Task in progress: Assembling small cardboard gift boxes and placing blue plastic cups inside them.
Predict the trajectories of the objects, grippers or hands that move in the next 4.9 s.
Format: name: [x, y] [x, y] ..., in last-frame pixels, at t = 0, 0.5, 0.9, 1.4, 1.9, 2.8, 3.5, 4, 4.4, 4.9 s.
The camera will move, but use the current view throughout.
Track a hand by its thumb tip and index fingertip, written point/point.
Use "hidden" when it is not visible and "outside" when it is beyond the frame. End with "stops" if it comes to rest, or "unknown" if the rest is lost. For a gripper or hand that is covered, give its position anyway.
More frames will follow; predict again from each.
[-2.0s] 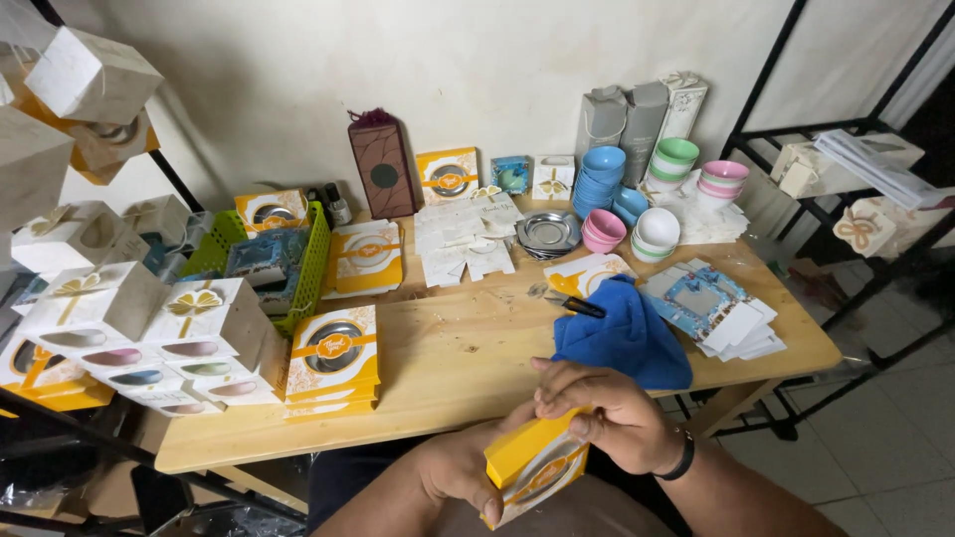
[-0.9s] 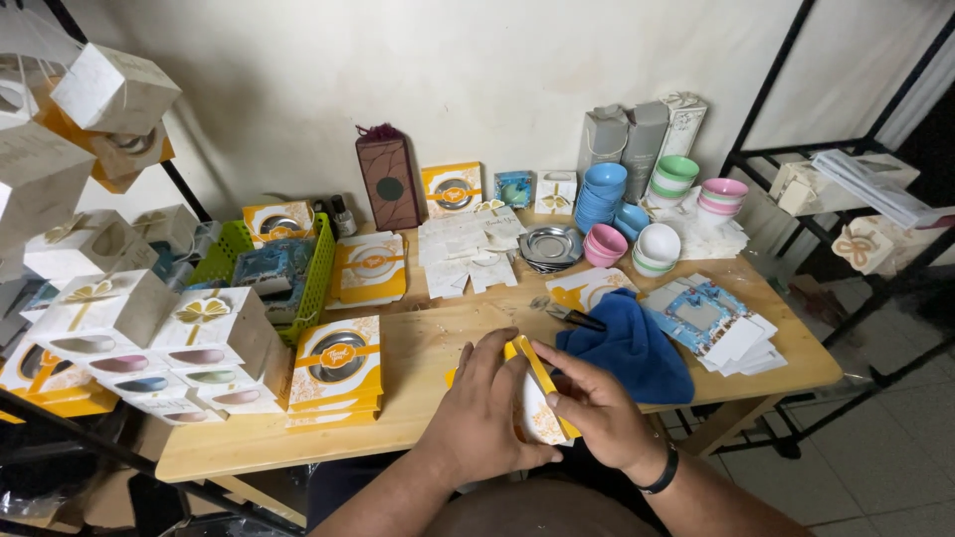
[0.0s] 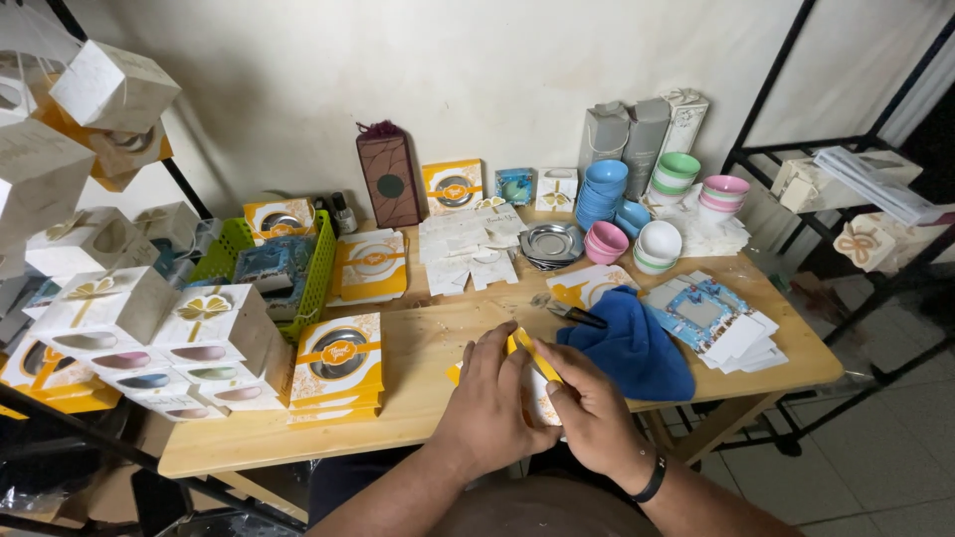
orange and white gift box: [531, 385] [539, 388] [539, 395] [538, 400] [534, 394] [536, 396] [524, 432] [542, 449] stops
left hand: [555, 423]/[525, 345] [562, 443]/[552, 352] [560, 439]/[536, 370] [566, 431]/[536, 340] [564, 415]/[518, 320] [565, 410]/[525, 321] [502, 380]/[505, 344] [512, 391]/[519, 378] [507, 404]/[496, 395] [517, 417]/[520, 392]
right hand: [550, 383]/[533, 341] [559, 358]/[545, 337] [547, 365]/[544, 350] [547, 370]/[540, 364] [562, 386]/[545, 356] [564, 391]/[552, 375] [574, 387]/[557, 367] [565, 389]/[566, 391] stops

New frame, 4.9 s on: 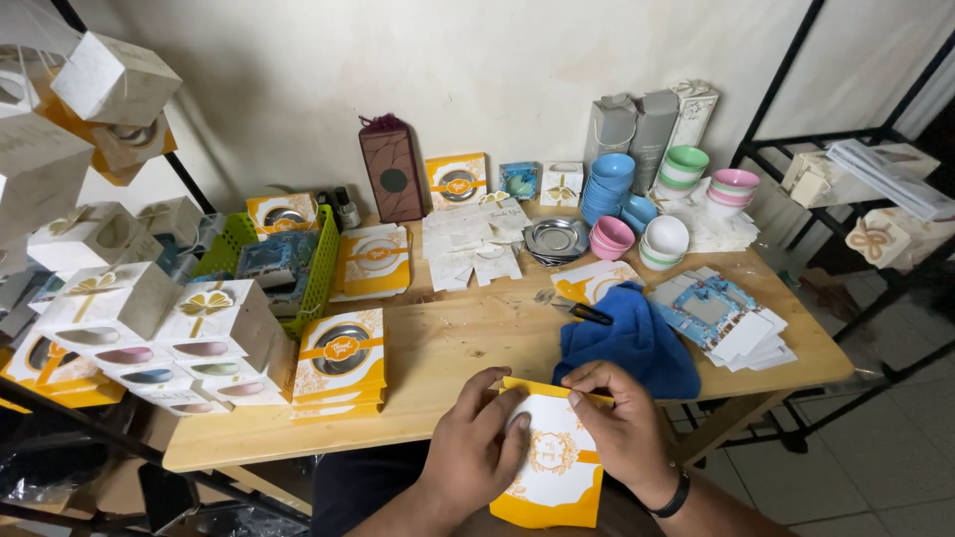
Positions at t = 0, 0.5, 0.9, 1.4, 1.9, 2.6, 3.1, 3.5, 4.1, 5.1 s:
orange and white gift box: [549, 452] [550, 449] [548, 457] [545, 462] [543, 461] [525, 441] [570, 346] [507, 378] [513, 380] [526, 407]
left hand: [521, 418]/[523, 393] [507, 407]/[502, 390] [517, 406]/[503, 392] [514, 405]/[497, 403] [505, 405]/[499, 403] [477, 384]/[471, 388] [457, 384]/[459, 350] [484, 376]/[472, 331] [473, 352]/[479, 340] [485, 359]/[480, 384]
right hand: [573, 395]/[577, 393] [572, 393]/[578, 391] [569, 402]/[556, 399] [561, 408]/[553, 404] [569, 413]/[559, 393] [568, 415]/[558, 374] [614, 380]/[617, 365] [557, 407]/[550, 371] [544, 354]/[537, 328] [540, 360]/[548, 373]

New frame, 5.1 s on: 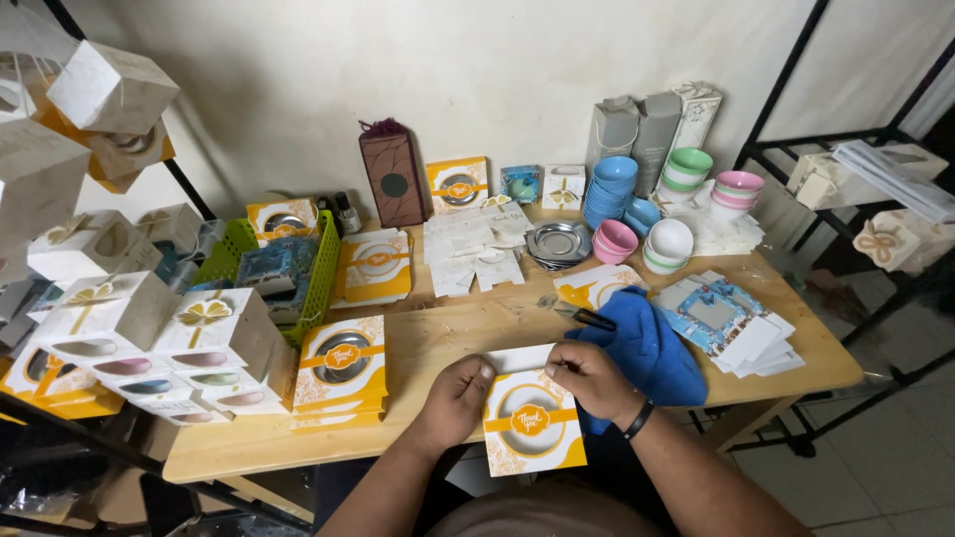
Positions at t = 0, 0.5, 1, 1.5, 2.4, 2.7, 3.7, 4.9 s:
orange and white gift box: [531, 415] [517, 402] [528, 414] [523, 431] [526, 409] [534, 422] [538, 427] [523, 416]
left hand: [490, 366]/[485, 392] [477, 361]/[476, 339] [488, 370]/[486, 361] [494, 367]/[491, 359] [494, 357]/[481, 335] [506, 356]/[505, 359] [515, 370]/[517, 363] [507, 356]/[505, 359]
right hand: [545, 367]/[554, 380] [544, 372]/[546, 365] [542, 373]/[549, 362] [538, 378]/[549, 384] [547, 356]/[545, 350] [550, 362]/[544, 356] [545, 368]/[539, 361] [549, 358]/[542, 349]

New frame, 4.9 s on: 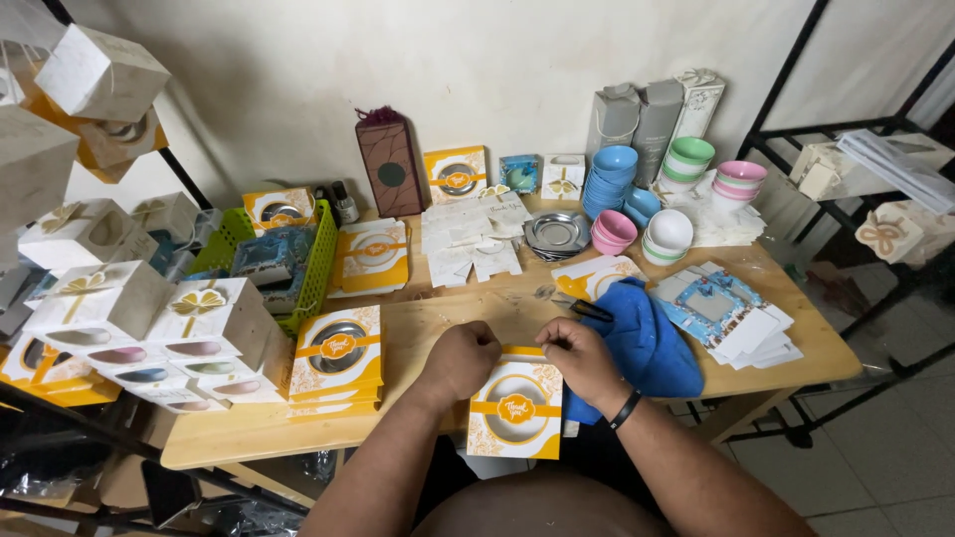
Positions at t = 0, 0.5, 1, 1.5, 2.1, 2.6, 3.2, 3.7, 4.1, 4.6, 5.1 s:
orange and white gift box: [516, 406] [517, 403] [520, 407] [526, 416] [523, 384] [523, 390] [525, 389] [522, 347] [523, 351] [522, 349] [495, 356]
left hand: [500, 346]/[499, 349] [486, 342]/[485, 345] [494, 344]/[491, 346] [513, 362]/[510, 364] [509, 371]/[489, 331] [500, 370]/[488, 339] [501, 376]/[494, 338] [552, 398]/[487, 315] [545, 399]/[503, 318] [541, 412]/[495, 324] [521, 408]/[464, 335]
right hand: [543, 348]/[536, 339] [549, 331]/[536, 331] [548, 346]/[543, 338] [546, 349]/[539, 340] [558, 336]/[548, 326] [555, 332]/[547, 324] [549, 345]/[538, 331] [548, 332]/[550, 319] [552, 333]/[546, 324] [550, 325]/[549, 329] [563, 254]/[537, 231]

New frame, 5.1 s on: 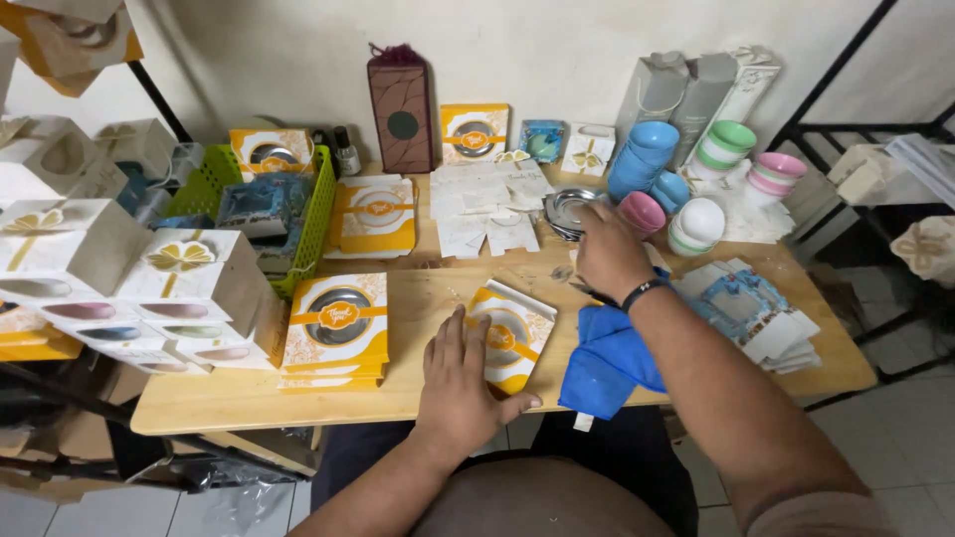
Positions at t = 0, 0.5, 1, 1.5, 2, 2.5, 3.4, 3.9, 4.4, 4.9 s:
orange and white gift box: [506, 337] [514, 330] [502, 321] [502, 321] [502, 321] [502, 321] [502, 321] [502, 321] [512, 327] [524, 323]
steel ashtray: [571, 209] [572, 207] [556, 291] [529, 401] [523, 406] [512, 395] [494, 380] [516, 377] [634, 317] [589, 374]
blue cloth: [615, 358] [615, 358] [615, 358] [615, 358] [632, 337] [693, 272] [610, 398] [716, 348] [736, 381] [736, 381]
left hand: [540, 401]/[484, 318] [510, 393]/[496, 347] [496, 383]/[486, 306] [518, 430]/[516, 428] [504, 416]/[528, 399] [473, 381]/[517, 362] [474, 388]/[493, 339] [509, 404]/[510, 337] [546, 375]/[500, 296] [532, 391]/[528, 299]
right hand: [592, 236]/[567, 207] [590, 225]/[586, 219] [576, 336]/[576, 335] [657, 366]/[659, 338] [649, 325]/[651, 314] [730, 268]/[729, 259] [581, 407]/[580, 425] [622, 366]/[614, 326] [668, 325]/[674, 309] [618, 359]/[593, 334]

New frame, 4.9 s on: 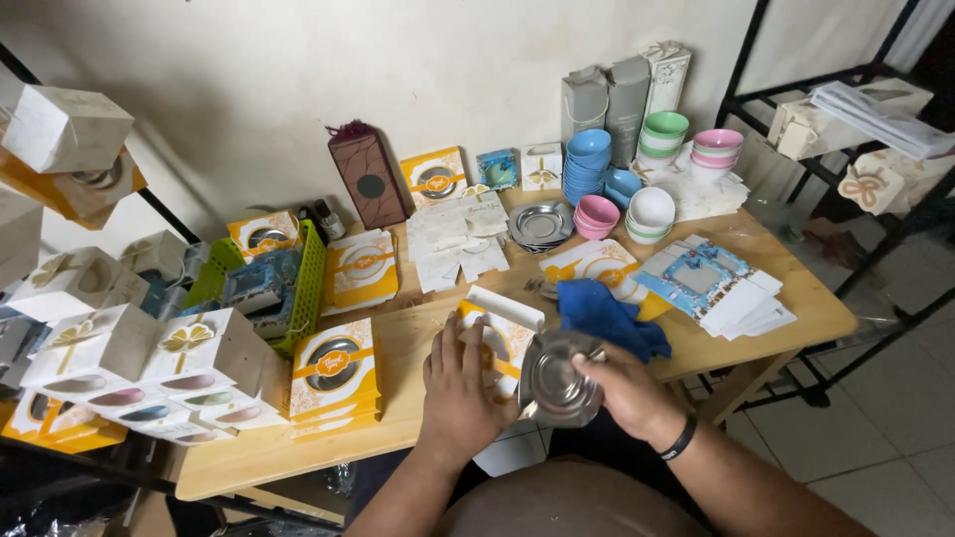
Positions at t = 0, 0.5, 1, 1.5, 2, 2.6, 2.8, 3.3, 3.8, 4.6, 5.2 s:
orange and white gift box: [500, 343] [519, 403] [543, 439] [526, 407] [504, 346] [496, 350] stops
steel ashtray: [561, 377] [558, 447] [559, 349] [524, 351] [499, 359] [494, 360] stops
left hand: [507, 403]/[482, 320] [491, 419]/[485, 371] [506, 417]/[504, 388] [494, 393]/[482, 366] [468, 353]/[449, 336] [453, 357]/[453, 332] [444, 350]/[462, 336] [450, 339]/[454, 332] [457, 334]/[448, 320] [447, 330]/[458, 333] [455, 336]/[455, 338]
right hand: [578, 359]/[556, 341] [562, 418]/[550, 419] [585, 351]/[579, 347] [555, 338]/[548, 309] [538, 323]/[524, 294] [527, 332]/[524, 317] [529, 324]/[520, 316] [530, 318]/[514, 306] [515, 313]/[508, 315] [515, 314]/[504, 317] [517, 332]/[507, 327]

